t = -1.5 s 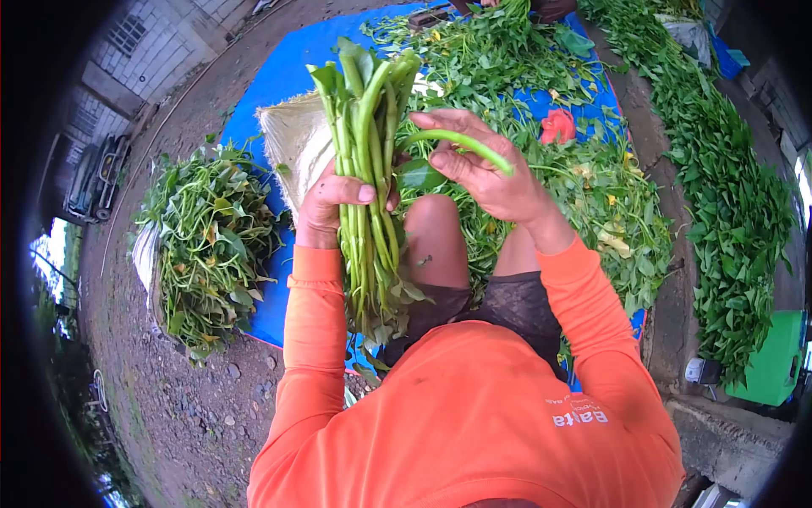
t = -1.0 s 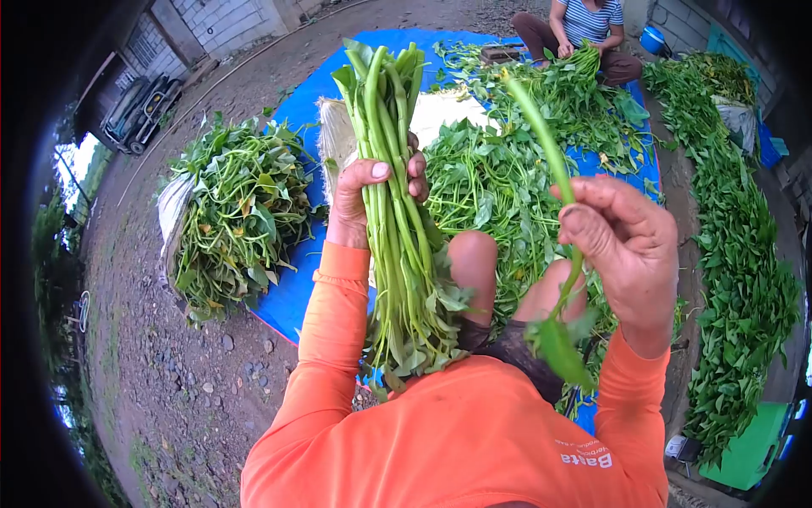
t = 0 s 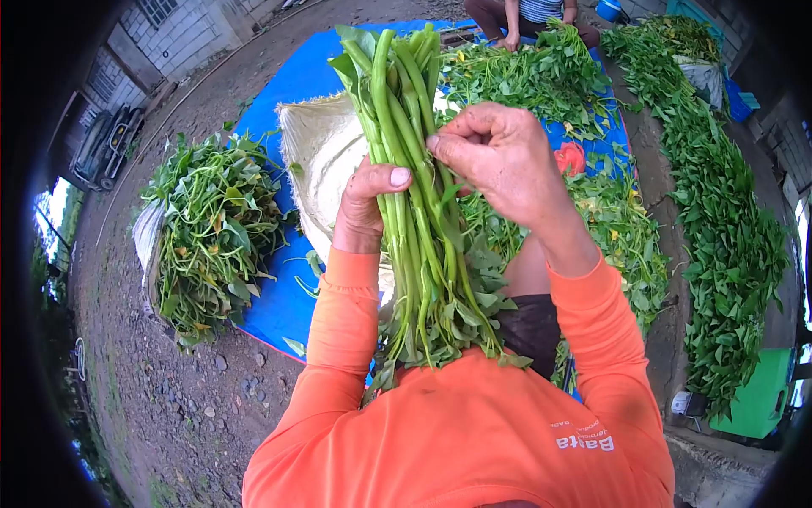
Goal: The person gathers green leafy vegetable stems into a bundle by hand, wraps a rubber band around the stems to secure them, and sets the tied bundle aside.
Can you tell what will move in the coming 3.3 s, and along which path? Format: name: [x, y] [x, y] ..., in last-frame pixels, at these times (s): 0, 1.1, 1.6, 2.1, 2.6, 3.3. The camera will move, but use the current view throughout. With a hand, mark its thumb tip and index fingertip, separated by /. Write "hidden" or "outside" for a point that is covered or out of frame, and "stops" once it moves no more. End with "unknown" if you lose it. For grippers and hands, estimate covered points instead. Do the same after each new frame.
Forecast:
bundle of green leafy stems: [416, 210] [394, 254] [480, 314] [529, 328] [514, 321] [516, 313]
left hand: [398, 172]/[431, 129] [401, 273]/[411, 233] [486, 332]/[485, 314] [527, 348]/[527, 337] [517, 341]/[520, 331] [531, 331]/[532, 290]
right hand: [438, 143]/[443, 153] [426, 281]/[425, 276] [583, 337]/[598, 328] [602, 382]/[603, 384] [600, 348]/[596, 333] [517, 302]/[526, 270]

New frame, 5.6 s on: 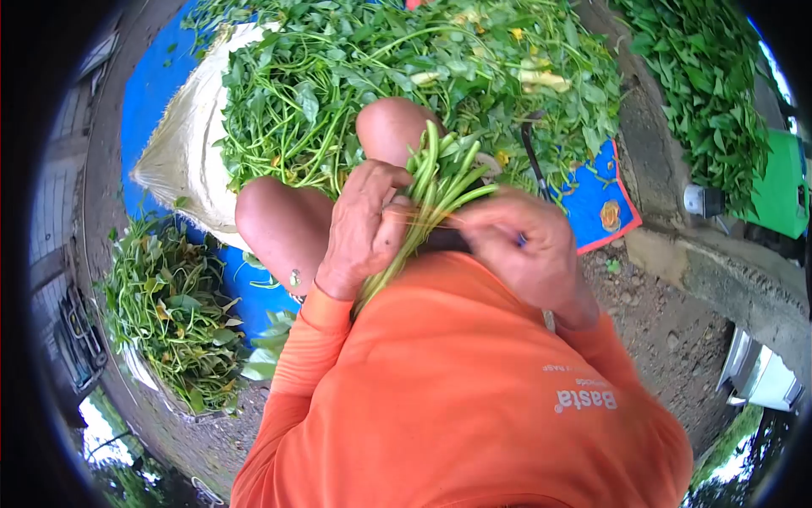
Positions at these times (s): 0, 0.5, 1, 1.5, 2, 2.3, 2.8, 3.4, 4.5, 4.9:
bundle of green leafy stems: [403, 235] [399, 279] [379, 250] [383, 251] [384, 242] [357, 221] [342, 229] [332, 223] [331, 217] [324, 223]
orange rubber band: [425, 216] [412, 264] [405, 190] [426, 195] [413, 190] [371, 177] [353, 170] [337, 155] [329, 155] [323, 147]
left hand: [412, 191]/[418, 172] [359, 162]/[413, 216] [407, 245]/[387, 207] [426, 246]/[396, 199] [417, 242]/[390, 193] [379, 224]/[367, 171] [348, 217]/[366, 176] [318, 199]/[347, 165] [354, 212]/[335, 159] [354, 215]/[330, 169]
right hand: [457, 243]/[453, 230] [496, 137]/[447, 182] [492, 144]/[481, 122] [447, 176]/[446, 159] [485, 126]/[486, 116] [432, 156]/[434, 162] [399, 142]/[400, 137] [367, 195]/[367, 201] [362, 172]/[359, 154] [349, 160]/[350, 159]

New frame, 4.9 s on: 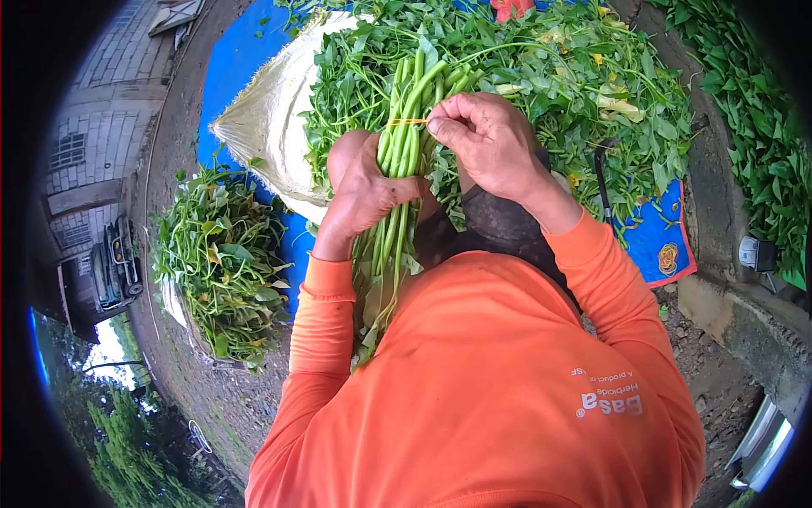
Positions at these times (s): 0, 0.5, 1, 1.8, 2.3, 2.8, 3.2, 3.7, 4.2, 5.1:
bundle of green leafy stems: [396, 190] [332, 223] [356, 212] [328, 208] [318, 214] [306, 237] [363, 226] [382, 237] [400, 221] [156, 51]
orange rubber band: [409, 122] [336, 175] [357, 161] [329, 166] [309, 172] [297, 186] [363, 171] [377, 197] [408, 184] hidden
left hand: [426, 188]/[411, 145] [355, 217]/[359, 160] [361, 197]/[370, 145] [321, 199]/[337, 151] [304, 197]/[317, 159] [330, 228]/[337, 194] [382, 219]/[389, 181] [395, 235]/[407, 166] [425, 224]/[433, 177] unknown
right hand: [430, 136]/[431, 136] [392, 183]/[389, 179] [425, 161]/[428, 158] [350, 195]/[366, 200] [331, 196]/[348, 210] [326, 186]/[320, 172] [393, 174]/[398, 171] [419, 201]/[409, 183] [399, 109]/[393, 115] unknown

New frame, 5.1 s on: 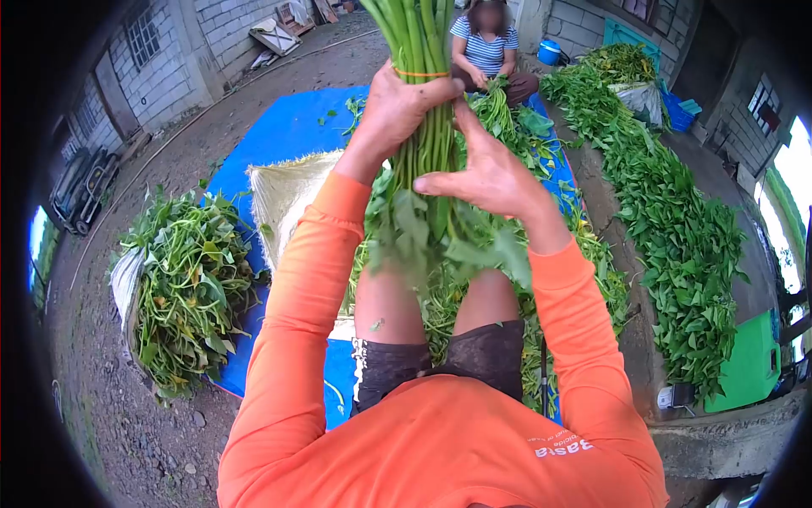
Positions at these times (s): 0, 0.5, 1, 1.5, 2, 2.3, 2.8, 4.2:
bundle of green leafy stems: [425, 133] [496, 190] [667, 251] [715, 272] hidden hidden hidden hidden
orange rubber band: [421, 74] [496, 96] [716, 184] hidden hidden hidden hidden hidden
left hand: [470, 83]/[456, 69] [505, 115]/[521, 83] [653, 204]/[633, 164] [515, 211]/[510, 196] unknown
right hand: [420, 176]/[453, 87] [458, 249]/[525, 138] [635, 279]/[685, 241] [760, 263]/[766, 272] unknown

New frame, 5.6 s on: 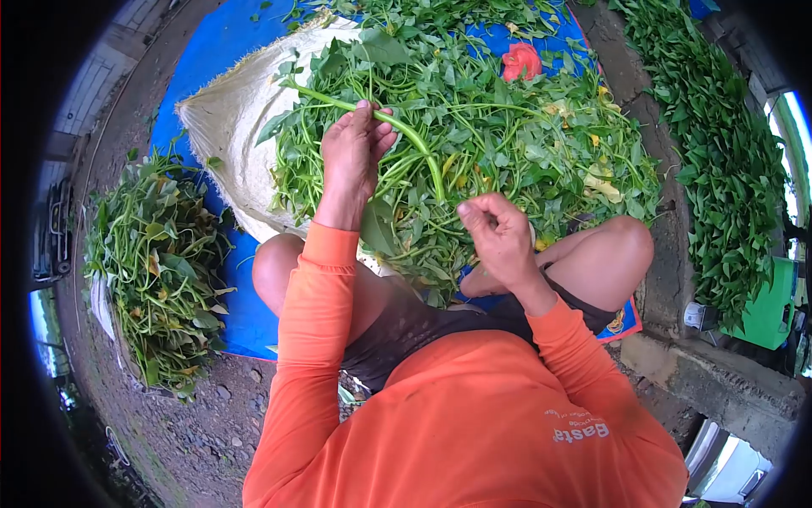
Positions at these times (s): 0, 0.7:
left hand: [367, 103]/[381, 108] [394, 113]/[405, 119]
right hand: [454, 210]/[467, 211] [448, 171]/[451, 173]

